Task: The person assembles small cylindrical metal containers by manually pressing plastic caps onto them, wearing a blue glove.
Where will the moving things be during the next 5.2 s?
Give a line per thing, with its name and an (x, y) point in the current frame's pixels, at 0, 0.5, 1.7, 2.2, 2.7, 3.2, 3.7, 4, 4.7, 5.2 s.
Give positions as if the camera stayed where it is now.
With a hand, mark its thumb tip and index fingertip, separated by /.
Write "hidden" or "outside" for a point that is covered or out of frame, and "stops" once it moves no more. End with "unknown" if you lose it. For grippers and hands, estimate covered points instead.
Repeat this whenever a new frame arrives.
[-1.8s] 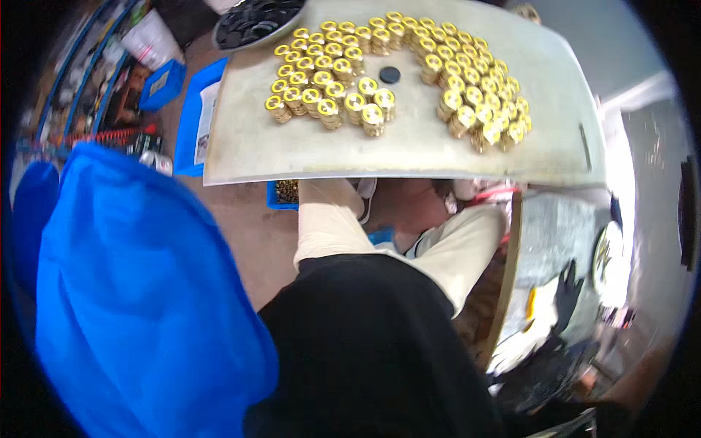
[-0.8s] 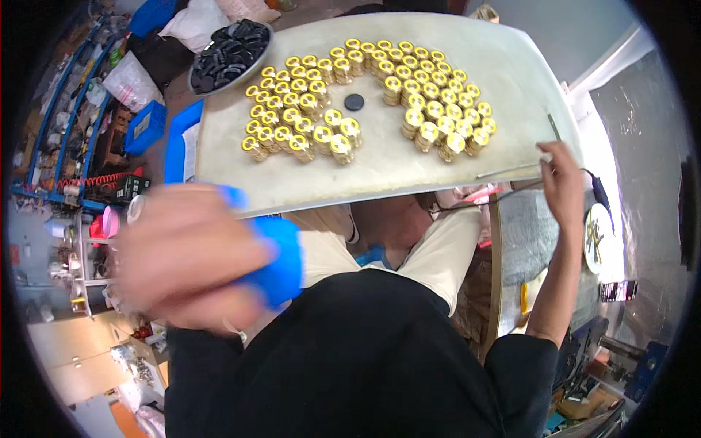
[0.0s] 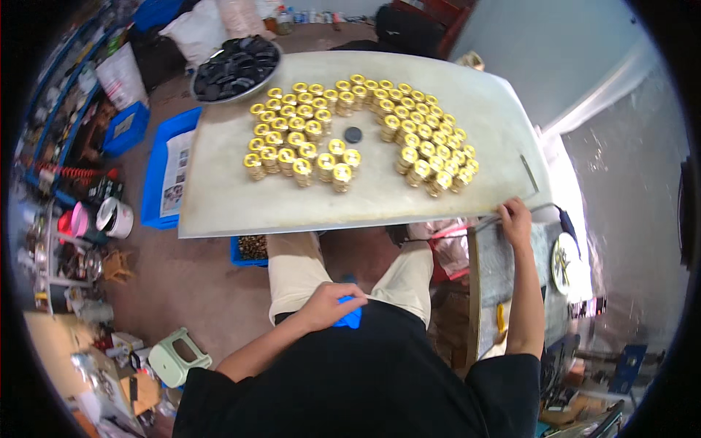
thin metal rod: (489, 221) (520, 270) hidden hidden hidden hidden hidden hidden hidden hidden
left hand: (362, 302)/(362, 300) (354, 293)/(353, 291) (348, 291)/(347, 284) (367, 291)/(365, 284) (348, 245)/(356, 243) (357, 279)/(352, 248) (335, 263)/(333, 257) (374, 254)/(370, 250) (361, 261)/(359, 262) (371, 267)/(369, 267)
right hand: (502, 207)/(504, 207) (527, 245)/(528, 239) (377, 274)/(377, 269) (387, 283)/(382, 278) (395, 247)/(383, 236) (390, 245)/(380, 232) (379, 255)/(371, 244) (381, 244)/(375, 236) (372, 264)/(369, 256) (382, 270)/(380, 269)

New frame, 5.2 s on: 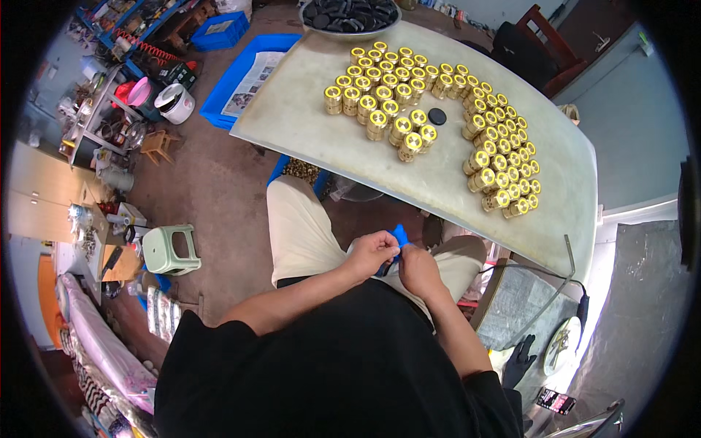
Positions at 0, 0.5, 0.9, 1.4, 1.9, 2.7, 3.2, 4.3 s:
gold metal cylinder: (496, 200) (496, 200) (496, 200) (496, 200) (496, 200) (496, 200) (496, 200) (460, 191)
black plastic cap: (437, 116) (437, 116) (437, 116) (437, 116) (437, 116) (437, 116) (437, 116) (428, 198)
left hand: (396, 249)/(395, 248) (410, 287)/(408, 281) (410, 283)/(411, 275) (418, 317)/(411, 308) (434, 322)/(425, 312) (460, 347)/(457, 335) (429, 230)/(439, 222) (421, 208)/(432, 191)
right hand: (405, 257)/(403, 256) (425, 254)/(423, 237) (415, 244)/(403, 237) (418, 240)/(406, 218) (455, 189)/(441, 160) (533, 231)/(613, 131) (497, 225)/(496, 221) (455, 199)/(468, 185)

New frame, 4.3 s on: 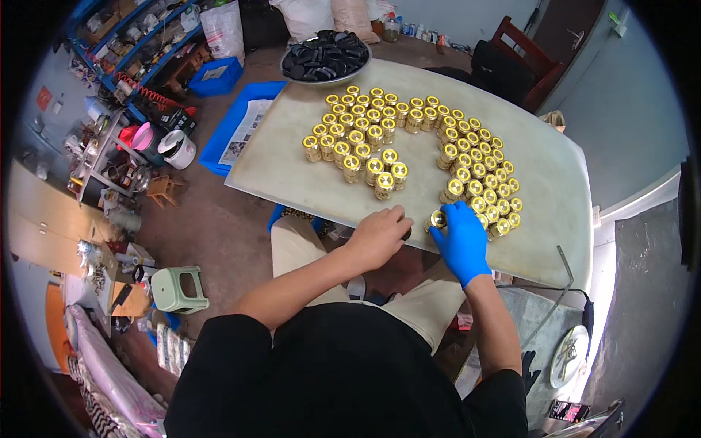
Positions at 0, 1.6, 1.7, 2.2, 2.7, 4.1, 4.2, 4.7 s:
gold metal cylinder: (436, 221) (422, 233) (424, 232) (409, 244) (408, 246) (442, 221) stops
black plastic cap: (406, 232) (404, 228) (405, 227) (393, 237) (392, 240) (395, 232) (399, 237) (402, 245)
left hand: (400, 243)/(409, 225) (400, 239)/(405, 223) (399, 234)/(403, 215) (395, 236)/(400, 237) (392, 249)/(398, 233) (390, 243)/(396, 215) (395, 252)/(403, 222) (400, 255)/(409, 233)
right hand: (433, 230)/(444, 215) (417, 237)/(416, 228) (417, 238)/(417, 227) (409, 250)/(413, 230) (407, 251)/(412, 231) (414, 241)/(415, 232) (409, 243)/(407, 234) (406, 247)/(409, 238)

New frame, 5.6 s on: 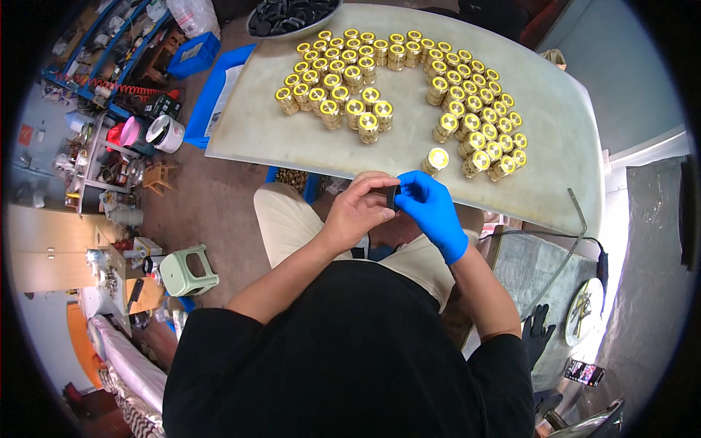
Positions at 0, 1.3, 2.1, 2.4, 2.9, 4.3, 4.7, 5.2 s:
gold metal cylinder: (435, 161) (424, 175) (403, 189) (403, 188) (397, 191) (397, 203) (401, 212) (396, 214)
black plastic cap: (392, 197) (384, 189) (381, 187) (382, 186) (378, 188) (379, 202) (384, 212) (380, 217)
left hand: (391, 214)/(397, 182) (382, 199)/(387, 172) (380, 190)/(384, 173) (379, 184)/(385, 176) (376, 187)/(384, 188) (379, 215)/(389, 187) (382, 215)/(391, 189) (385, 231)/(395, 203)
right hand: (397, 200)/(395, 185) (418, 176)/(431, 161) (403, 200)/(400, 176) (402, 199)/(401, 177) (397, 199)/(398, 177) (398, 194)/(390, 193) (396, 199)/(389, 201) (394, 206)/(385, 205)

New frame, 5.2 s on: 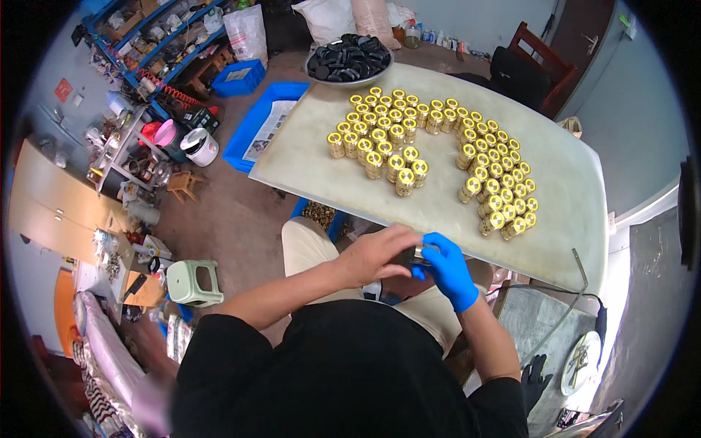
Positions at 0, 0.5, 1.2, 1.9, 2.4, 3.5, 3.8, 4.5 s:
gold metal cylinder: (419, 257) (438, 234) (460, 221) stops
black plastic cap: (406, 257) (421, 229) (466, 221) (462, 217) stops
metal bowl of black caps: (348, 61) (348, 61) (348, 61) (344, 68) (335, 68) stops
handful of black caps: hidden hidden hidden hidden hidden (345, 76) (350, 75) (380, 75)
left hand: (409, 270)/(423, 246) (401, 258)/(413, 228) (327, 106)/(322, 98) (325, 92)/(327, 92) (331, 96)/(313, 76) (340, 87)/(335, 63) (343, 79)/(343, 62) (363, 79)/(372, 61)
right hand: (419, 250)/(410, 249) (430, 240)/(433, 219) (463, 237)/(479, 209) (450, 161)/(448, 128) (360, 97)/(370, 63) (353, 84)/(346, 57) (354, 82)/(351, 59) (375, 77)/(378, 59)

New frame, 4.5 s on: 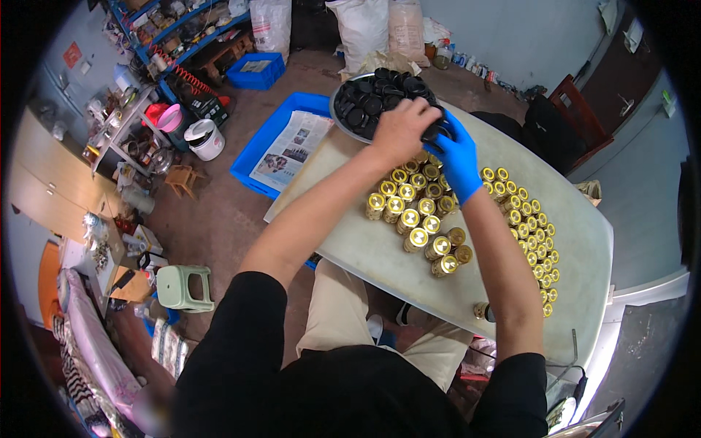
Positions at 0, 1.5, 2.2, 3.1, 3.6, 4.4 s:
handful of black caps: (436, 127) (479, 248) stops
handful of black caps: hidden hidden (418, 101) (456, 117) (500, 224) (477, 220)
left hand: (420, 133)/(438, 115) (407, 124)/(401, 89) (412, 122)/(420, 83) (441, 127)/(458, 99) (483, 235)/(501, 208) (386, 135)/(368, 115)
right hand: (434, 133)/(439, 109) (441, 136)/(453, 109) (415, 116)/(420, 87) (449, 129)/(457, 106) (494, 239)/(506, 212) (541, 311)/(551, 292)

